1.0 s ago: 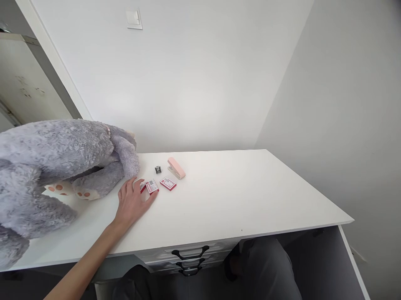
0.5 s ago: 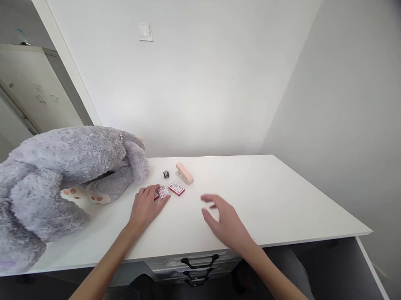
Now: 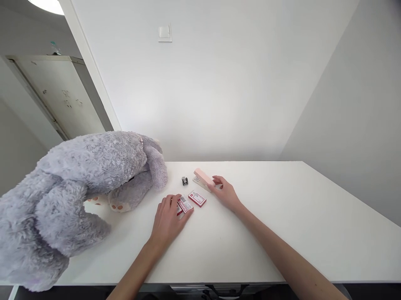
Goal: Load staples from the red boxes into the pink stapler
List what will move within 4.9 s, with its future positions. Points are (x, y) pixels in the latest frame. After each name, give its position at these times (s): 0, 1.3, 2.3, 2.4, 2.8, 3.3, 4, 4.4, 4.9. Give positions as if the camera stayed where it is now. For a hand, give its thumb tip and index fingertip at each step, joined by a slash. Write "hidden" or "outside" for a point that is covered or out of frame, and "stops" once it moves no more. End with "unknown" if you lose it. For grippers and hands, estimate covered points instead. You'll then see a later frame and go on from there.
pink stapler: (204, 179) (225, 192) (231, 192) (231, 192) (232, 193) (233, 194) (233, 196) (234, 196) (238, 196)
red and white staple box: (197, 199) (200, 197) (195, 191) stops
left hand: (189, 209)/(183, 198) (204, 201)/(204, 190) (227, 195)/(224, 195) (227, 195)/(224, 195) (225, 197)/(223, 196) (227, 197)/(225, 195) (228, 198)/(227, 201) (230, 200)/(226, 206) (232, 203)/(231, 203)
right hand: (210, 185)/(212, 179) (235, 196)/(230, 190) (235, 191)/(231, 190) (236, 191)/(231, 190) (236, 191)/(231, 190) (235, 194)/(229, 192) (234, 197)/(230, 194) (236, 196)/(231, 193) (242, 191)/(236, 189)

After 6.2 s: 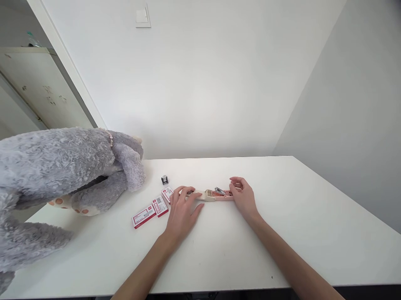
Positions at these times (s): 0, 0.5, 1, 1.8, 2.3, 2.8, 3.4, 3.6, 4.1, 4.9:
red and white staple box: (143, 217) (143, 217) (143, 217) (144, 215) (140, 210) (143, 213) (149, 209) stops
red and white staple box: (160, 206) (160, 206) (160, 206) (160, 206) (160, 206) (160, 206) (159, 203) (153, 199) (161, 203) (160, 204)
left hand: (200, 203)/(202, 197) (198, 201)/(199, 191) (194, 201)/(194, 191) (152, 217)/(141, 202) (141, 212)/(134, 201) (150, 213)/(142, 202) (163, 209)/(157, 194) (152, 206)/(148, 193) (161, 212)/(155, 195) (162, 211)/(152, 202)
right hand: (231, 185)/(231, 181) (234, 182)/(233, 181) (225, 188)/(221, 187) (209, 214)/(204, 217) stops

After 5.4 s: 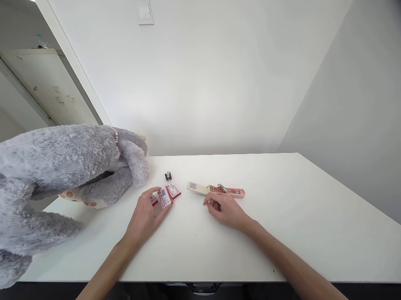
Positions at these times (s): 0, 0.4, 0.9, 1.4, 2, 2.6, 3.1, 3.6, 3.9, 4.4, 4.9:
red and white staple box: (174, 191) (174, 191) (181, 191) (191, 190) (204, 201) (207, 205) (198, 199) (193, 196) (192, 196) (190, 194) (193, 197)
left hand: (169, 204)/(160, 190) (176, 199)/(167, 183) (179, 200)/(181, 191) (184, 196)/(184, 188) (207, 215)/(198, 193) (204, 209)/(201, 198) (194, 198)/(194, 195) (188, 194)/(186, 190) (189, 194)/(186, 190) (187, 195)/(184, 188) (190, 197)/(186, 188)
right hand: (211, 207)/(206, 209) (211, 207)/(206, 209) (211, 207)/(206, 209) (210, 207)/(206, 209) (206, 202)/(199, 201) (208, 204)/(205, 212) (209, 199)/(200, 201) (209, 198)/(203, 195) (209, 197)/(205, 202) (205, 206)/(206, 204) (204, 210)/(203, 208)

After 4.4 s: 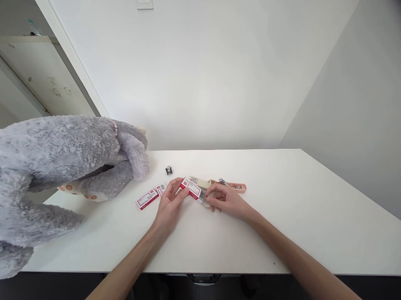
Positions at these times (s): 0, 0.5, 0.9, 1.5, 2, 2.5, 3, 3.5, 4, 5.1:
red and white staple box: (191, 188) (194, 191) (198, 193) (195, 190) (185, 185) (193, 186) (201, 191) stops
small strip of metal staples: hidden hidden hidden (204, 199) (203, 204) (201, 207) stops
left hand: (188, 188)/(185, 182) (191, 191)/(187, 182) (196, 195)/(192, 185) (195, 193)/(189, 184) (180, 184)/(176, 176) (188, 189)/(186, 178) (197, 196)/(196, 182) (198, 196)/(196, 183) (196, 193)/(193, 183) (198, 196)/(198, 183)
right hand: (206, 200)/(207, 198) (205, 204)/(204, 202) (207, 202)/(203, 202) (209, 200)/(207, 203) (206, 207)/(207, 210) (217, 181)/(211, 197) (211, 190)/(216, 204) (210, 190)/(212, 203) (208, 196)/(207, 188) (211, 191)/(206, 189)

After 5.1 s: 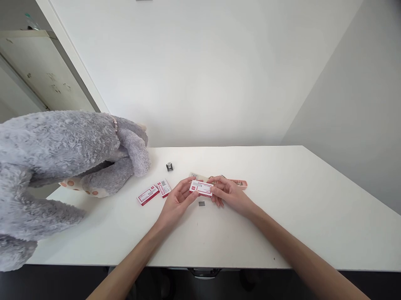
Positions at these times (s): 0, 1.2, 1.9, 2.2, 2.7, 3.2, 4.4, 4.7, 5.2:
pink stapler: (237, 182) (237, 182) (237, 182) (237, 182) (216, 180) stops
red and white staple box: (202, 187) (176, 177) (169, 177) stops
small strip of metal staples: (202, 203) (202, 203) (202, 203) (200, 203) (205, 192) (207, 187) (205, 188) (204, 187) (221, 169)
left hand: (198, 192)/(198, 179) (180, 183)/(173, 174) (187, 184)/(188, 171) (197, 184)/(200, 173) (195, 186)/(199, 180) (197, 187)/(200, 183) (203, 191)/(205, 187) (202, 189)/(203, 186) (196, 186)/(199, 175)
right hand: (211, 187)/(206, 186) (206, 194)/(203, 194) (202, 208)/(200, 201) (201, 206)/(202, 205) (206, 190)/(205, 193) (210, 182)/(211, 193) (209, 185)/(206, 191) (207, 190)/(205, 188) (224, 173)/(221, 171)

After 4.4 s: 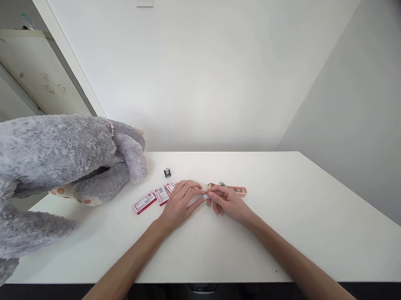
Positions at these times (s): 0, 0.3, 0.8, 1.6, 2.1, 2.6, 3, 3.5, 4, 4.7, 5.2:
pink stapler: (216, 187) (216, 187) (214, 189) (212, 186) (212, 187) (213, 187) (213, 188) (214, 187) (215, 189) (215, 193) (209, 194)
small strip of metal staples: (206, 197) (204, 195) (221, 177) (220, 180) (219, 181) (218, 181) hidden hidden hidden hidden hidden
left hand: (203, 199)/(205, 195) (201, 198)/(203, 194) (196, 193)/(198, 182) (194, 192)/(196, 186) (194, 192)/(197, 187) (195, 193)/(199, 188) (196, 193)/(199, 188) (197, 194)/(200, 189) (199, 198)/(202, 187) (204, 203)/(207, 190) (205, 206)/(203, 183)
right hand: (209, 193)/(206, 199) (207, 198)/(205, 195) (225, 180)/(221, 178) (224, 182)/(220, 182) (224, 183)/(219, 182) (224, 183)/(218, 182) (229, 178)/(226, 173) (236, 173)/(236, 170) (231, 175)/(227, 170) (217, 189)/(213, 177) (212, 194)/(204, 185)

